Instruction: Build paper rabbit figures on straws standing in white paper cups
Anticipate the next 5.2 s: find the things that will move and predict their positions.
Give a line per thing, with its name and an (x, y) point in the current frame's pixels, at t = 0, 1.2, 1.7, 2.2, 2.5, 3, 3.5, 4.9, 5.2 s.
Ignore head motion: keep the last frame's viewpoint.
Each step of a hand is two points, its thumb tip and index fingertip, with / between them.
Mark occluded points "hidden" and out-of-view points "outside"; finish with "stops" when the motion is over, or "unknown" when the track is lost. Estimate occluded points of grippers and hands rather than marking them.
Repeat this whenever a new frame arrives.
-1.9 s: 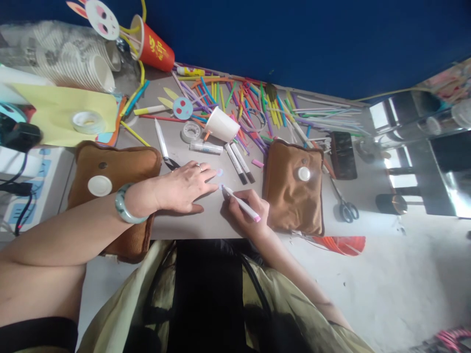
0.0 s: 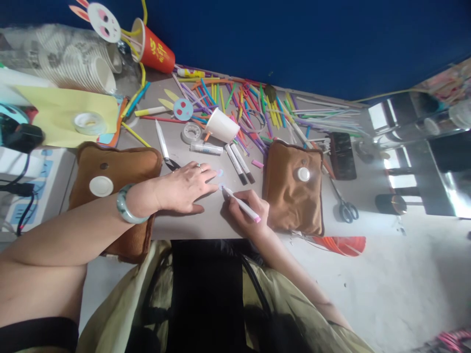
white marker with pink end: (241, 204) (241, 205) (240, 204) (241, 205) (242, 204) (241, 206) (242, 205) (265, 200) (254, 198)
right hand: (232, 198)/(234, 200) (232, 199)/(233, 201) (231, 198)/(233, 200) (233, 198)/(234, 201) (233, 197)/(235, 199) (232, 199)/(234, 201) (233, 198)/(235, 200) (251, 191)/(253, 190) (241, 191)/(245, 194)

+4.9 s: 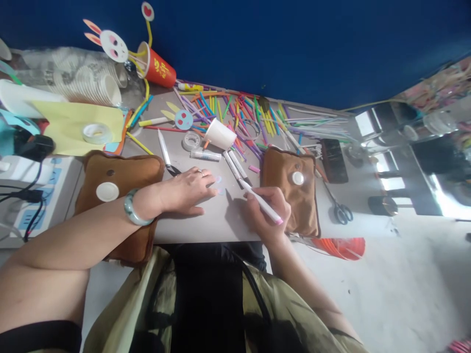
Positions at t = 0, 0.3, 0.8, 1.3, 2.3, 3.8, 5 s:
white marker with pink end: (262, 203) (252, 202) (242, 207) stops
right hand: (249, 195)/(251, 194) (239, 195)/(243, 198) (233, 201)/(235, 204) stops

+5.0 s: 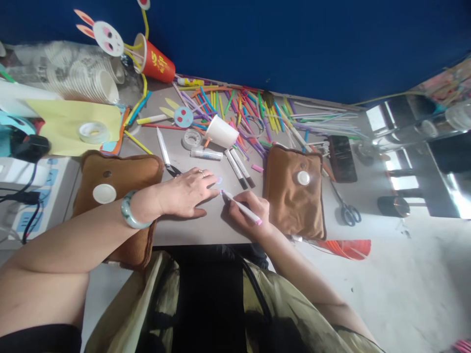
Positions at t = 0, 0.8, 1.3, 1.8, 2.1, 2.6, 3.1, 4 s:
right hand: (234, 200)/(236, 204) (233, 201)/(236, 205) (234, 200)/(236, 204) (236, 200)/(238, 204) (234, 200)/(236, 204) (234, 201)/(237, 205) (233, 194)/(235, 197) (229, 194)/(231, 195)

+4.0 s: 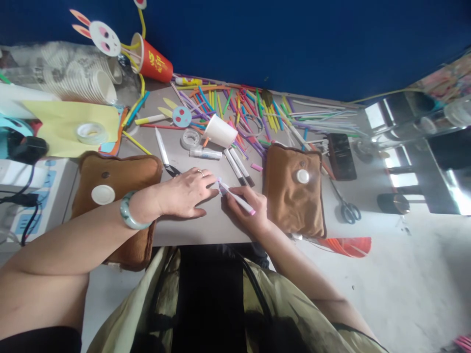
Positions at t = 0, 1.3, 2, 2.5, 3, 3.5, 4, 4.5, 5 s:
white marker with pink end: (238, 199) (237, 192) (239, 203) (237, 201) (238, 201) (238, 202) (237, 203) (266, 189) (275, 188)
left hand: (206, 210)/(211, 197) (210, 204)/(205, 199) (209, 204)/(207, 198) (210, 204)/(207, 199) (209, 204)/(206, 198) (209, 205)/(207, 198) (209, 205)/(208, 197) (209, 197)/(206, 195) (207, 192)/(204, 194)
right hand: (229, 194)/(230, 195) (228, 191)/(224, 179) (230, 195)/(228, 195) (228, 196)/(226, 195) (229, 195)/(228, 195) (230, 196)/(229, 197) (229, 196)/(228, 197) (257, 189)/(257, 184) (269, 201)/(266, 186)

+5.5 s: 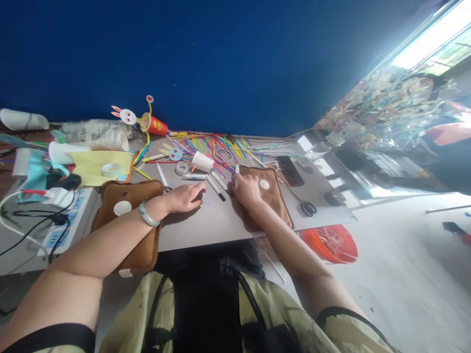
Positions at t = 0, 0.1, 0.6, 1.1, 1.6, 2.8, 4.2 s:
white marker with pink end: (237, 175) (237, 174) (236, 176) (215, 185) (231, 187) (227, 170) hidden
pink marker cap: (231, 182) (231, 183) (231, 183) (207, 185) (204, 175) (223, 162) hidden
clear glue tube: (194, 176) (194, 176) (194, 176) hidden hidden hidden (214, 175)
left hand: (200, 201)/(203, 195) (200, 200)/(203, 194) (199, 194)/(203, 191) (210, 189)/(207, 189) (202, 172)/(198, 174) (201, 173)/(199, 164) (218, 179)/(208, 182)
right hand: (235, 183)/(233, 180) (235, 182)/(232, 180) (236, 184)/(232, 181) (211, 192)/(206, 191) (235, 185)/(226, 184) (226, 177)/(222, 175) (212, 167)/(216, 174)

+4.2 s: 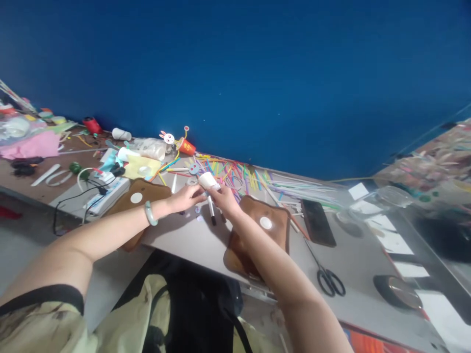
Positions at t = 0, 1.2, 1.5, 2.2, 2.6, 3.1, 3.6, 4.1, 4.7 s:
clear glue tube: (208, 193) (214, 215) (217, 214) (216, 192) (216, 191) (215, 193) (217, 193) (217, 192) (221, 190)
left hand: (208, 197)/(202, 198) (187, 204)/(193, 200) (194, 209)/(200, 207) (198, 207)/(201, 206) (199, 207)/(200, 206) (199, 205)/(201, 206) (201, 205)/(206, 203) (203, 205)/(207, 204) (209, 201)/(216, 203)
right hand: (205, 185)/(210, 192) (221, 207)/(231, 216) (219, 208)/(225, 215) (218, 189)/(221, 192) (215, 190)/(220, 193) (213, 193)/(218, 194) (217, 191)/(221, 194) (216, 191)/(221, 194) (220, 187)/(224, 191)

